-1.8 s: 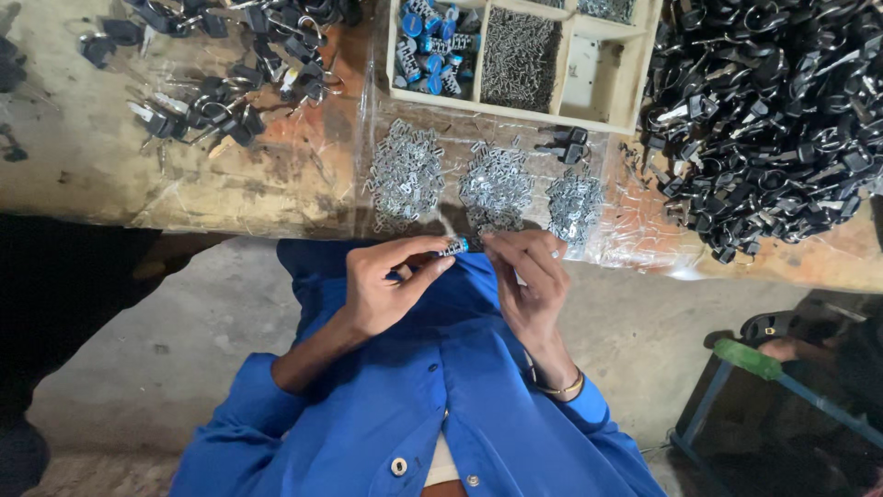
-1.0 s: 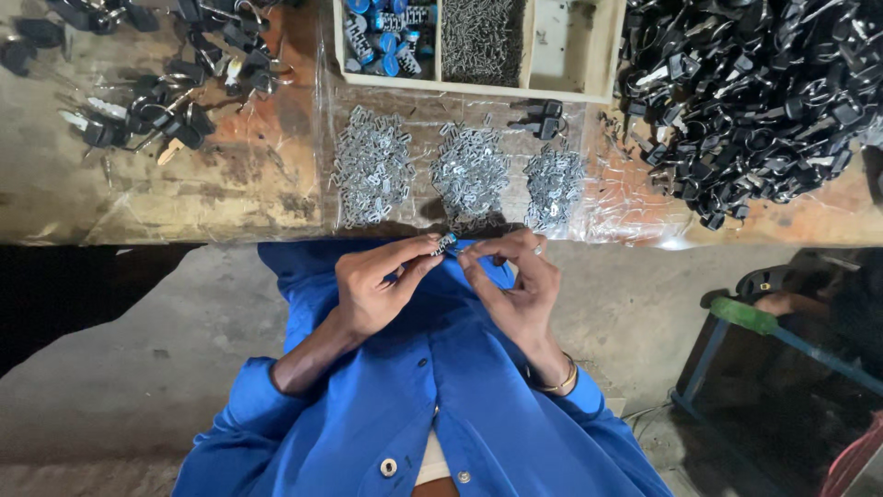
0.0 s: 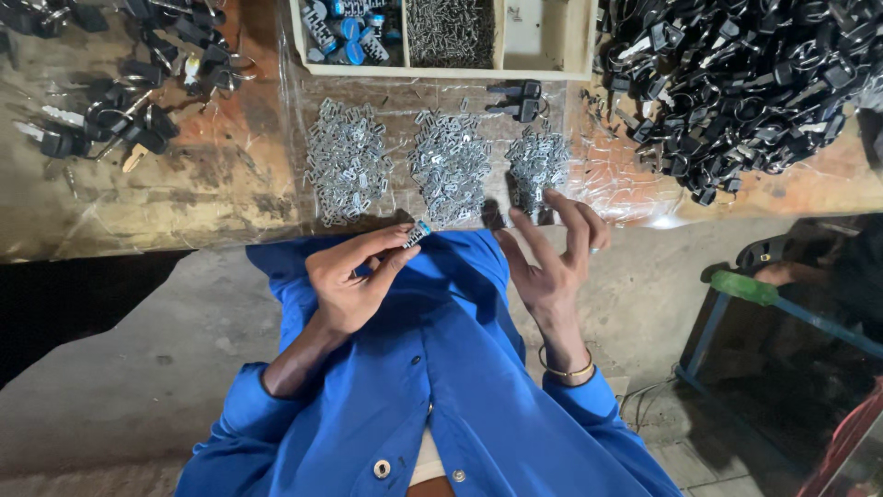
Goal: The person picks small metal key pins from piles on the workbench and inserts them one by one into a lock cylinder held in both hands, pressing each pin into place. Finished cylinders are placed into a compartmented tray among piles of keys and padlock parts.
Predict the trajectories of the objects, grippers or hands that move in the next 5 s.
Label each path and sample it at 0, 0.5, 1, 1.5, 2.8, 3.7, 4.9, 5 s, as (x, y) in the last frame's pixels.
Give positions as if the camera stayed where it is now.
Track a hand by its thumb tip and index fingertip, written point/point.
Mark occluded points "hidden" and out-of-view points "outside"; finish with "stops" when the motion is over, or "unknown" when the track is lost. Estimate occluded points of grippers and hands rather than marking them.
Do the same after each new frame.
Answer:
right hand: (498, 231)/(508, 220) (450, 241)/(454, 236) (425, 250)/(434, 245) (431, 242)/(425, 222) (427, 254)/(444, 248) (466, 248)/(467, 240) (428, 249)/(433, 243) (422, 254)/(425, 246)

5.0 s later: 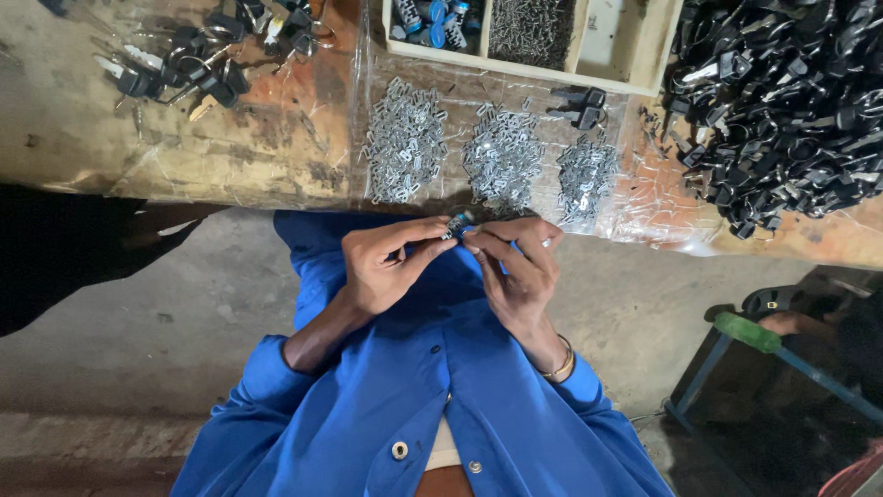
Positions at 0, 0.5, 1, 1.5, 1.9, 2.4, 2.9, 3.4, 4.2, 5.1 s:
blue-capped lock cylinder: (457, 225) (455, 237) (446, 223) (453, 222) (456, 223) (459, 252) (452, 231) (447, 257) hidden hidden
black-headed keys on a ring: (585, 106) (585, 106) (585, 106) (585, 106) (585, 106) (585, 106) (561, 216) (494, 256) hidden hidden
left hand: (446, 242)/(440, 225) (446, 250)/(443, 239) (441, 239)/(432, 223) (440, 239)/(436, 220) (435, 241)/(442, 228) (459, 256)/(462, 238) (448, 231)/(450, 215) (441, 264)/(436, 249) (434, 240)/(419, 208) outside
right hand: (468, 242)/(474, 234) (470, 249)/(474, 233) (501, 230)/(508, 224) (463, 239)/(478, 229) (455, 242)/(475, 233) (524, 193)/(530, 173) (551, 223)/(570, 202) (467, 271)/(475, 263) (720, 146)/(739, 143) (834, 145)/(833, 150)

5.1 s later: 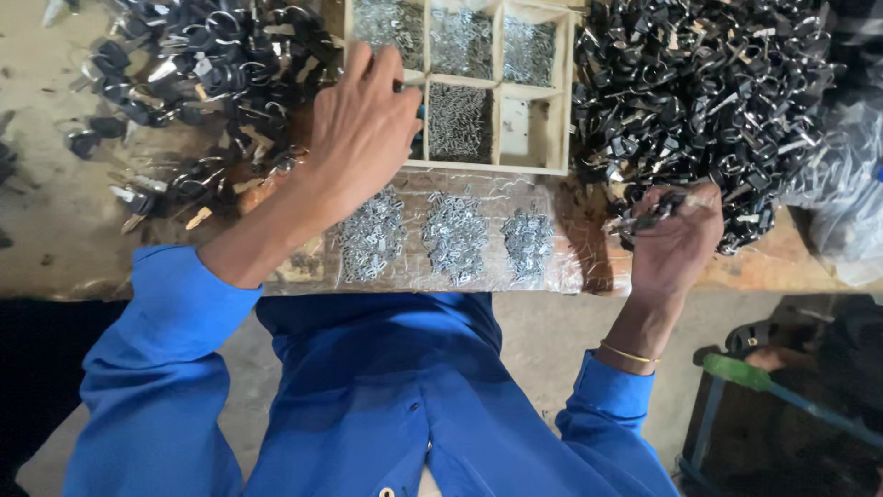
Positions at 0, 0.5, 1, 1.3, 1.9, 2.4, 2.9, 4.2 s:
blue-capped lock cylinder: hidden (414, 107) (423, 103) (439, 109) (442, 102) (438, 91) (446, 98) (440, 110)
black-headed keys on a ring: (654, 211) (631, 201) (527, 199) (515, 185) (503, 179) (493, 173) stops
left hand: (417, 115)/(404, 102) (419, 114)/(403, 103) (429, 111)/(418, 93) (449, 122)/(435, 106) (442, 111)/(446, 83) (431, 106)/(435, 76) (437, 116)/(438, 87) (441, 121)/(439, 98)
right hand: (688, 201)/(687, 205) (623, 204)/(642, 180) (525, 207)/(538, 193) (517, 196)/(516, 186) (461, 135)/(463, 118) (473, 102)/(477, 90) (473, 92)/(471, 84) (460, 106)/(450, 97)

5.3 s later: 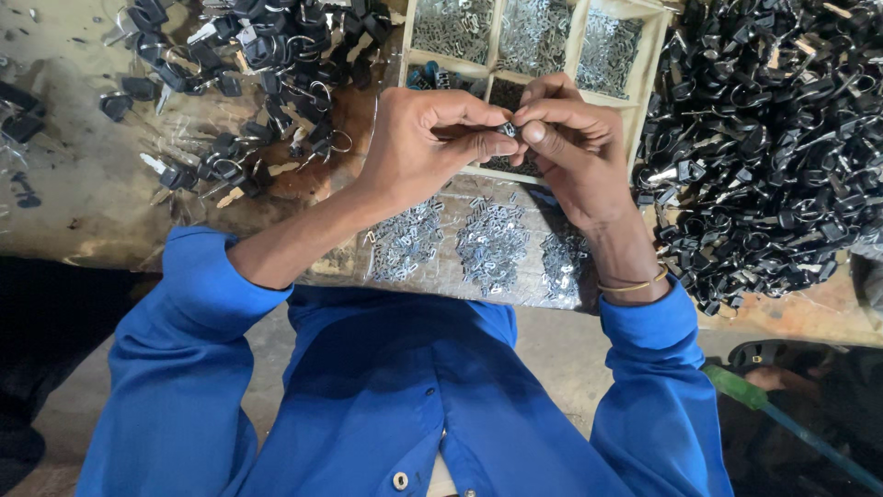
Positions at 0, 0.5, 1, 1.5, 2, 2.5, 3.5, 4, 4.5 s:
right hand: (527, 132)/(521, 117) (516, 138)/(520, 118) (553, 122)/(561, 111) (537, 131)/(535, 116) (529, 136)/(525, 120) (532, 134)/(525, 122) (518, 141)/(521, 130) (535, 133)/(528, 124) (519, 140)/(513, 131)

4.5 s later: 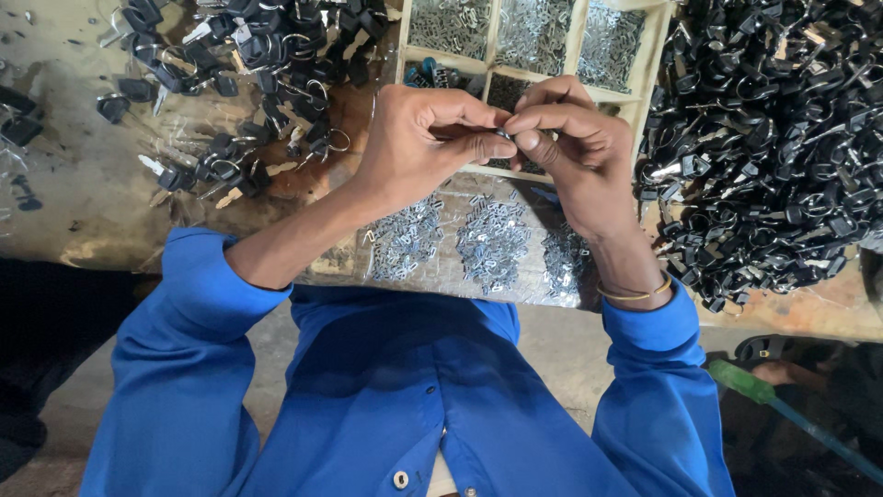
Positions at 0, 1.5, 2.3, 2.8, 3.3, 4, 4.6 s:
blue-capped lock cylinder: (504, 134) (513, 129) stops
right hand: (518, 138)/(511, 129) (528, 118)/(517, 122) (541, 112)/(539, 95) (544, 98)/(558, 99) (522, 118)/(534, 112) (531, 113)/(529, 116) (550, 119)/(532, 87)

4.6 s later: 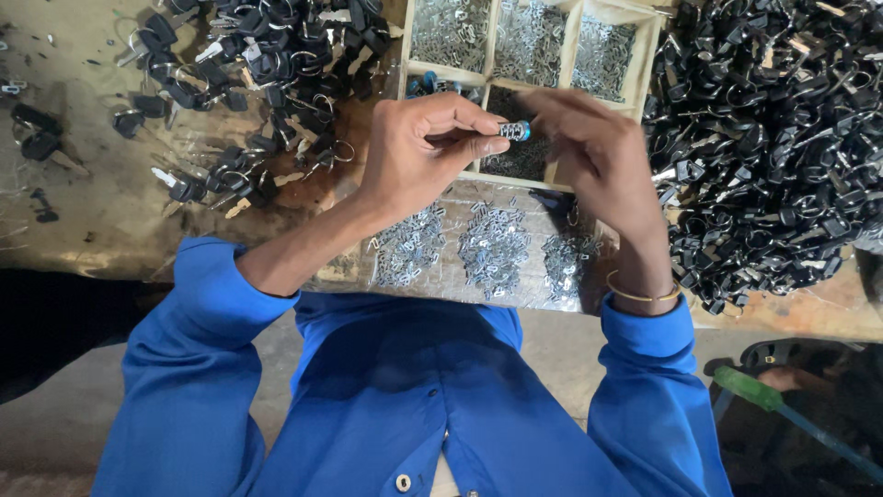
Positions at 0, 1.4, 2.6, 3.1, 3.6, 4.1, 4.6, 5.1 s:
blue-capped lock cylinder: (513, 131) (436, 305) (463, 308) (460, 311) (454, 303) (452, 303) (453, 307) (423, 302)
left hand: (498, 141)/(496, 127) (430, 318)/(428, 295) (450, 319)/(451, 308) (453, 323)/(450, 306) (448, 315)/(443, 298) (448, 318)/(441, 300) (441, 319)/(442, 301) (418, 317)/(413, 301)
right hand: (546, 127)/(528, 98) (489, 314)/(491, 306) (469, 322)/(479, 316) (522, 315)/(547, 294) (509, 323)/(517, 322) (470, 318)/(474, 310) (462, 318)/(480, 311) (437, 314)/(444, 291)

